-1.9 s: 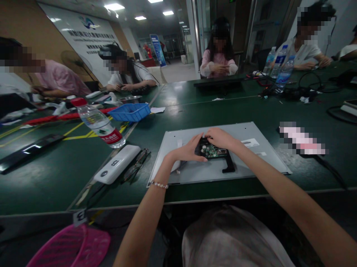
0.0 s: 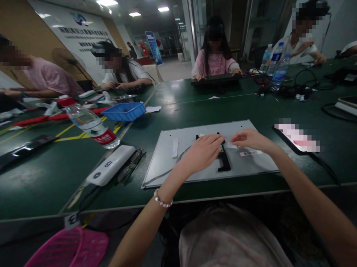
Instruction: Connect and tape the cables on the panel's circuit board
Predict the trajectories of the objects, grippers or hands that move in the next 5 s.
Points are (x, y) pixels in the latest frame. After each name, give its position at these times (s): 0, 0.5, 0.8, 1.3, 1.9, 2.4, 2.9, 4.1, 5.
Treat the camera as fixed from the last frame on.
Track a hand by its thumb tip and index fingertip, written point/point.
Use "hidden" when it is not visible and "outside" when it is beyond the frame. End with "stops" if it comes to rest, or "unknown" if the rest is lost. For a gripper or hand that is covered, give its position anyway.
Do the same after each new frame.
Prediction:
short white tape strip: (233, 145) (227, 148) (228, 147) (226, 151) (226, 149) (226, 147) (227, 151) hidden (225, 149)
left hand: (219, 150)/(225, 138) (221, 154)/(228, 150) (220, 154)/(228, 148) (219, 156)/(227, 153) (220, 157)/(228, 151) (220, 156)/(227, 142) (219, 156)/(226, 153) (221, 156)/(227, 152) (186, 148)/(189, 132)
right hand: (234, 145)/(231, 145) (228, 148)/(223, 144) (231, 147)/(226, 143) (228, 150)/(223, 147) (229, 151)/(226, 150) (232, 149)/(230, 149) (229, 151)/(226, 151) (232, 147)/(228, 148) (230, 152)/(225, 149)

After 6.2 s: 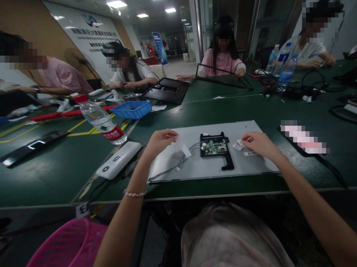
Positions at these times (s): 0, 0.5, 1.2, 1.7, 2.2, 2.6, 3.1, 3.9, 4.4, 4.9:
long white tape strip: (185, 149) (187, 153) (187, 155) (187, 156) (188, 156) (189, 157) (189, 157) (182, 154) (183, 147) hidden
left hand: (178, 138)/(178, 137) (181, 144)/(182, 144) (179, 151)/(181, 146) (184, 160)/(184, 151) (188, 159)/(185, 152) (188, 159)/(187, 151) (182, 150)/(179, 141) (178, 144)/(185, 144) (181, 140)/(185, 135) (206, 136)/(208, 135)
right hand: (243, 143)/(241, 142) (239, 147)/(236, 147) (203, 164)/(196, 157) (189, 179)/(188, 165) (189, 185)/(188, 168) (196, 182)/(191, 170) (235, 136)/(231, 137) (241, 145)/(236, 146) (237, 140)/(232, 138) (223, 156)/(215, 132)

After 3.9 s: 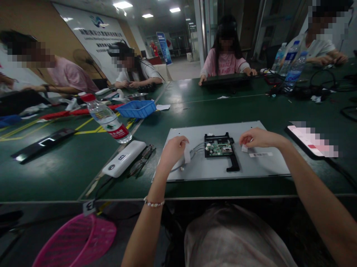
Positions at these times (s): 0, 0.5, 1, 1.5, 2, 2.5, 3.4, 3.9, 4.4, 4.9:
long white tape strip: (187, 154) (187, 147) hidden hidden hidden hidden (187, 150) (187, 146) (185, 146) (185, 143)
small white tape piece: hidden hidden hidden (217, 133) (222, 129) (223, 131) (234, 131) stops
left hand: (183, 143)/(190, 144) (186, 139)/(189, 134) (211, 135)/(213, 134) (210, 132)/(212, 134) (218, 129)/(220, 128) (220, 131)/(222, 132) (204, 137)/(202, 124) (184, 141)/(189, 139) (191, 134)/(191, 128) (221, 157)/(212, 131)
right hand: (247, 145)/(241, 146) (242, 140)/(237, 138) (229, 157)/(221, 132) (228, 155)/(219, 131) (226, 135)/(222, 126) (227, 131)/(223, 130) (238, 134)/(235, 132) (237, 134)/(234, 135) (238, 132)/(236, 134) (234, 129)/(232, 130)

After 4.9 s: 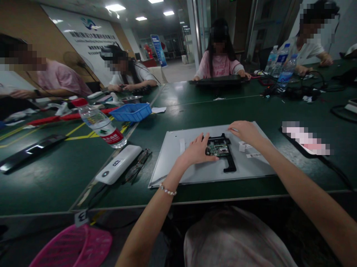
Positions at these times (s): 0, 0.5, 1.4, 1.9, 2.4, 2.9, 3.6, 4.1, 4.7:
short white tape strip: (242, 147) (242, 147) (242, 147) (242, 147) (242, 146) (237, 143) (233, 150) stops
small white tape piece: (229, 131) hidden hidden (225, 134) (219, 135) stops
left hand: (218, 160)/(209, 133) (218, 160)/(208, 134) (218, 160)/(208, 133) (219, 159)/(208, 133) (221, 156)/(219, 135) (221, 154)/(223, 143) (227, 159)/(232, 150) stops
right hand: (230, 131)/(228, 131) (221, 137)/(219, 139) (221, 137)/(218, 141) (222, 136)/(218, 136) (244, 146)/(239, 143) (240, 143)/(236, 142) (235, 148)/(233, 148) (236, 149)/(233, 149) (236, 150)/(232, 150)

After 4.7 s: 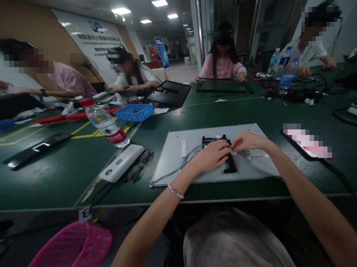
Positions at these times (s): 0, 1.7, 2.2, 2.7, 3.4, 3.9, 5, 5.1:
short white tape strip: (234, 153) (233, 153) (233, 153) (233, 153) (239, 151) (243, 149) hidden hidden
small white tape piece: (220, 136) (220, 137) (224, 133) (229, 135) hidden hidden hidden hidden
left hand: (227, 158)/(233, 152) (226, 159)/(232, 156) (227, 158)/(232, 155) (231, 155)/(234, 150) (244, 147)/(242, 149) (238, 147)/(233, 145) (208, 162)/(206, 133) (208, 162)/(205, 134)
right hand: (236, 151)/(232, 151) (221, 139)/(218, 138) (224, 132)/(222, 133) (235, 135)/(233, 136) (236, 135)/(235, 137) (234, 134)/(232, 136) (210, 137)/(208, 138) (211, 139)/(208, 140)

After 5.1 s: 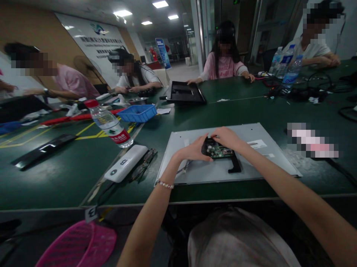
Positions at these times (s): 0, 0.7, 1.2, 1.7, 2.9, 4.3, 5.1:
long white tape strip: (187, 143) (187, 143) (187, 143) (187, 143) (187, 143) (187, 143) (193, 151)
left hand: (212, 161)/(208, 133) (212, 162)/(208, 134) (212, 162)/(208, 134) (215, 152)/(213, 132) (232, 159)/(238, 153) (200, 137)/(203, 131) (184, 138)/(186, 137)
right hand: (214, 138)/(211, 140) (214, 138)/(211, 139) (214, 138)/(211, 138) (240, 140)/(236, 138) (239, 151)/(237, 151) (240, 144)/(238, 146) (233, 143)/(228, 144)

